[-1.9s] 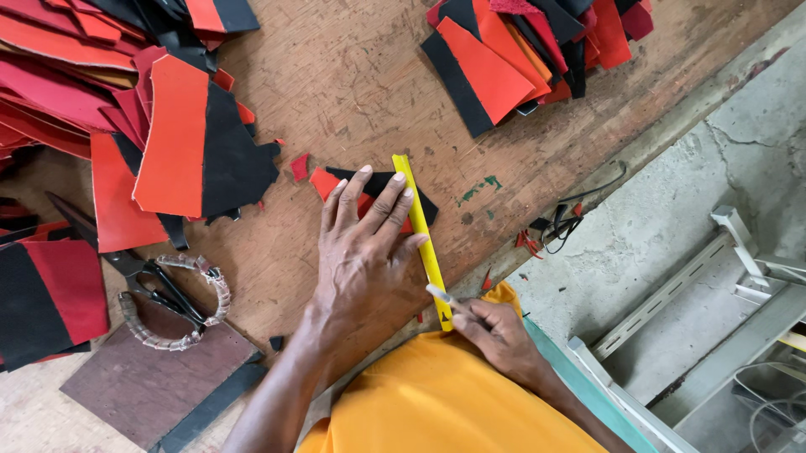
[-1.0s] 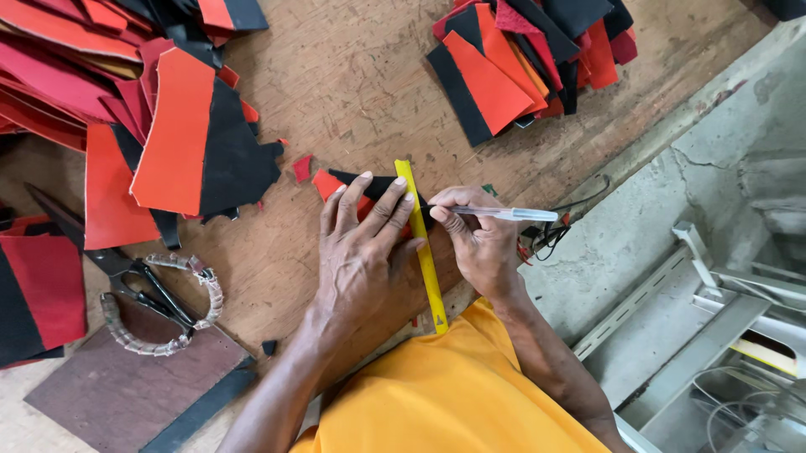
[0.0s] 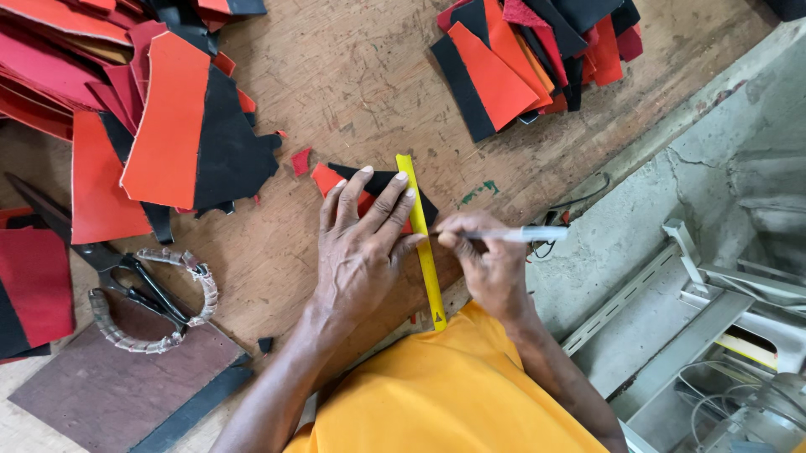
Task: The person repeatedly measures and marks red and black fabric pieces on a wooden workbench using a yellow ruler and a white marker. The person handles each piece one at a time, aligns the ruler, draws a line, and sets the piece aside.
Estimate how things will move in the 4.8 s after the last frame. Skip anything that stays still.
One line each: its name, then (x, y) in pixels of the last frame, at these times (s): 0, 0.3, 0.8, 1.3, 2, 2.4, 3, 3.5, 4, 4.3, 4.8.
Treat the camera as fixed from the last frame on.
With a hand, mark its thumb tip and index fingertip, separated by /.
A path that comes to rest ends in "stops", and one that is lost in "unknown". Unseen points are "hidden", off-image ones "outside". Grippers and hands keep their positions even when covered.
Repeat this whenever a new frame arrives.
yellow ruler: (421, 243) (422, 245) (422, 244) (422, 243) (412, 228) (598, 105) (532, 129) (529, 166) (444, 208) (406, 227) (417, 227)
white marker pen: (500, 234) (504, 239) (502, 237) (507, 216) (446, 295) (602, 211) (549, 219) (558, 237) (487, 273) (445, 284) (451, 292)
tapered red and black fabric piece: (377, 194) (377, 194) (377, 194) (377, 194) (377, 194) (377, 194) (391, 222) (397, 199) (385, 194) (389, 195) (382, 189)
left hand: (420, 235)/(408, 193) (420, 239)/(409, 194) (420, 239)/(409, 194) (419, 238)/(410, 194) (353, 201)/(341, 169) (319, 213)/(299, 192) (377, 198)/(398, 181) (407, 237)/(390, 157) (384, 233)/(392, 179) (384, 233)/(393, 177) (378, 226)/(409, 178)
right hand: (440, 238)/(446, 229) (446, 234)/(453, 226) (443, 233)/(449, 226) (437, 210)/(443, 204) (439, 316)/(445, 316) (556, 231)/(556, 235) (526, 233)/(522, 242) (530, 256)/(520, 270) (476, 291)/(470, 302) (439, 299)/(446, 314) (438, 300)/(445, 315)

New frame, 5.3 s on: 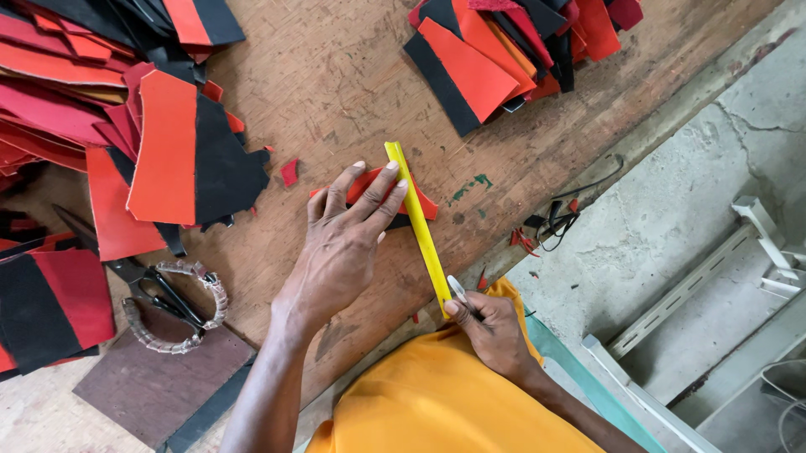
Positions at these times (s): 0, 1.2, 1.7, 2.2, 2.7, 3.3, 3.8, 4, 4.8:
white marker pen: (462, 297) (462, 298) (461, 299) (536, 253) (486, 222) (467, 152) (468, 144) (472, 148) (476, 147)
left hand: (374, 238)/(402, 183) (370, 232)/(401, 185) (410, 231)/(401, 186) (409, 226)/(397, 189) stops
right hand: (448, 305)/(454, 318) (448, 308)/(456, 322) (446, 308)/(455, 322) (480, 247)/(482, 243) (432, 221)/(438, 213) (413, 164)/(422, 159) (415, 156)/(423, 154) stops

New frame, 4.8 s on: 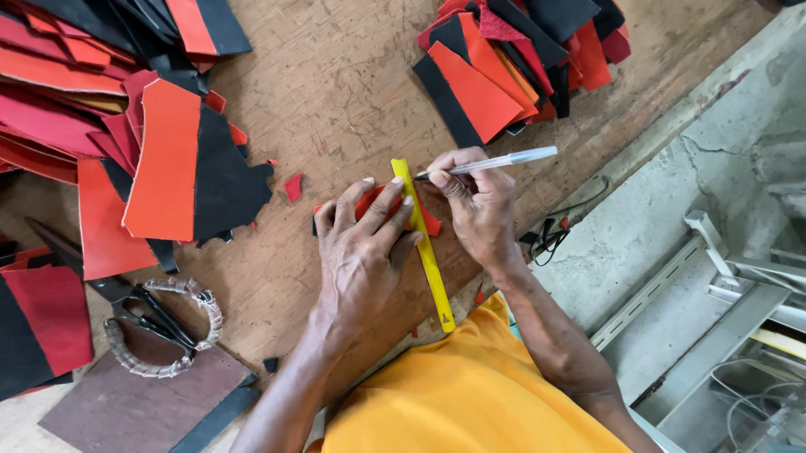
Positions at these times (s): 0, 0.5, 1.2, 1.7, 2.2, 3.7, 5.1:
yellow ruler: (423, 245) (423, 244) (429, 245) (460, 114) (456, 113) (488, 94) (487, 93)
white marker pen: (487, 164) (486, 168) (453, 305) (504, 207) (499, 191) (526, 197) (518, 205)
tapered red and black fabric piece: (382, 213) (382, 213) (382, 213) (382, 213) (380, 211) (390, 202) (454, 84)
left hand: (417, 235)/(408, 200) (416, 235)/(407, 198) (287, 201)/(286, 173) (274, 209)/(271, 187) (331, 234)/(318, 220) (357, 165)/(348, 150) (204, 208)/(120, 162)
right hand: (433, 169)/(440, 166) (434, 180)/(442, 178) (449, 333)/(455, 334) (496, 217)/(504, 228) (490, 202)/(499, 214) (509, 202)/(499, 210) (502, 195)/(498, 203)

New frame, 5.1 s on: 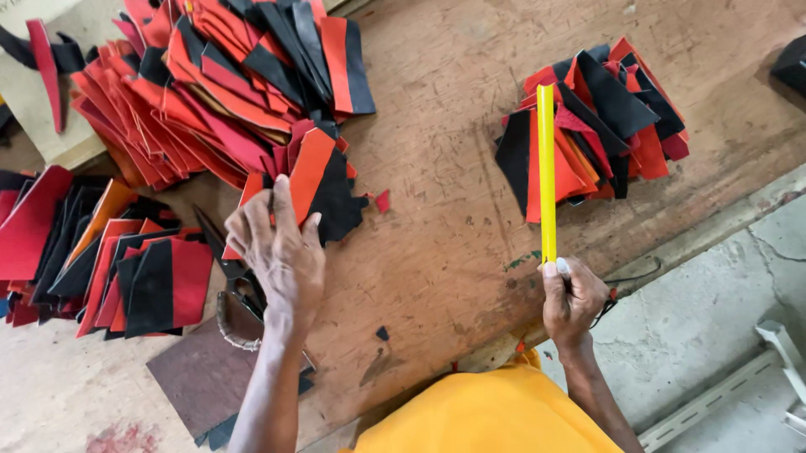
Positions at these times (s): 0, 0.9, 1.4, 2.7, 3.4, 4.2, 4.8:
yellow ruler: (547, 176) (536, 177) (544, 177) (545, 171) (545, 166) (519, 209) (463, 282)
white marker pen: (564, 273) (554, 273) (555, 278) (569, 262) (565, 262) (573, 279) (511, 334)
red and black fabric piece with jagged edge: (320, 186) (439, 254) (452, 255) (445, 265) (439, 251) (441, 250) (448, 254)
left hand: (316, 222)/(281, 179) (411, 258)/(391, 237) (455, 257)/(442, 198) (424, 226)/(417, 210) (366, 185)/(381, 177) (398, 199)/(397, 182) (419, 217)/(414, 169)
right hand: (550, 261)/(546, 269) (542, 263)/(541, 270) (547, 269)/(546, 274) (548, 265)/(543, 268) (544, 265)/(541, 269) (547, 307)/(538, 311) (498, 360)/(492, 370)

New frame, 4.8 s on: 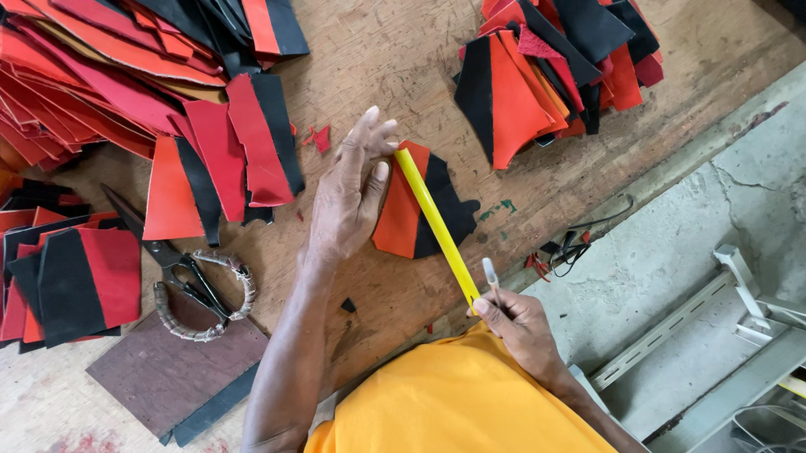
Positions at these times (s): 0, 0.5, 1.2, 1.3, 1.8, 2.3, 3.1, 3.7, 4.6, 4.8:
yellow ruler: (440, 232) (459, 227) (445, 226) stops
white marker pen: (492, 279) (507, 276) (474, 286) (473, 286) (479, 287) (479, 283) (469, 288) (467, 285) (529, 241) (527, 235)
left hand: (383, 165)/(370, 108) (385, 163)/(390, 130) (417, 198)/(439, 172) (415, 198)/(440, 173) (423, 199)/(441, 175) (397, 195)/(439, 176) (397, 189)/(436, 176) (386, 194)/(435, 176) (454, 231)/(436, 167) (454, 236)/(443, 165)
right hand: (481, 306)/(475, 317) (489, 307)/(476, 314) (461, 308)/(450, 319) (459, 307)/(448, 319) (463, 308)/(451, 317) (467, 307)/(454, 318) (456, 313)/(444, 326) (457, 314)/(447, 328) (478, 244)/(480, 237) (481, 240)/(481, 231)

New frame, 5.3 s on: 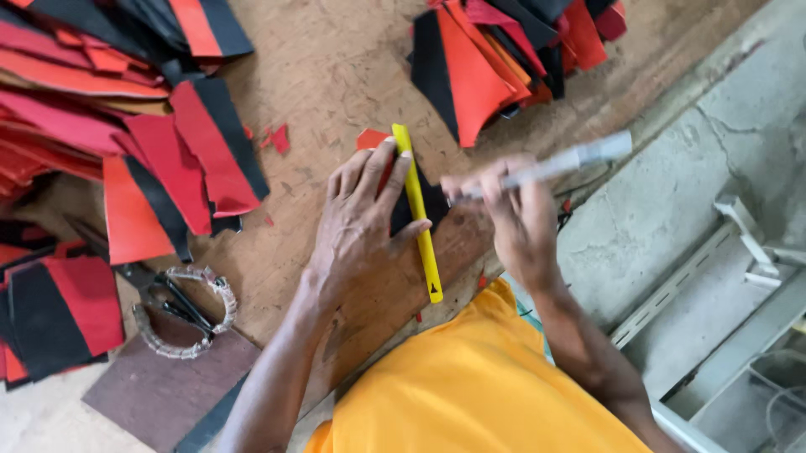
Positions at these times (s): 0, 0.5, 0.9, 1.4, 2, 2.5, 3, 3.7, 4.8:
yellow ruler: (418, 214) (417, 221) (412, 218) (411, 217) (409, 217) (412, 217) (411, 219) (424, 210) (468, 171)
white marker pen: (542, 170) (511, 127) (496, 226) (487, 218) (475, 173) (483, 231) (508, 109) (450, 283) (508, 241)
red and black fabric piece with jagged edge: (402, 195) (402, 195) (402, 195) (402, 195) (402, 195) (402, 195) (402, 195) (388, 194) (340, 213)
left hand: (426, 229)/(402, 161) (423, 230)/(402, 161) (417, 236)/(398, 161) (414, 236)/(397, 162) (413, 235)/(396, 161) (417, 236)/(397, 163) (405, 217)/(381, 156) (375, 210)/(344, 183) (317, 194)/(313, 172)
right hand: (494, 190)/(489, 185) (464, 143)/(460, 148) (449, 238)/(453, 231) (435, 221)/(439, 215) (424, 182)/(433, 184) (437, 233)/(443, 229) (473, 148)/(463, 157) (440, 302)/(448, 303) (491, 264)/(486, 277)

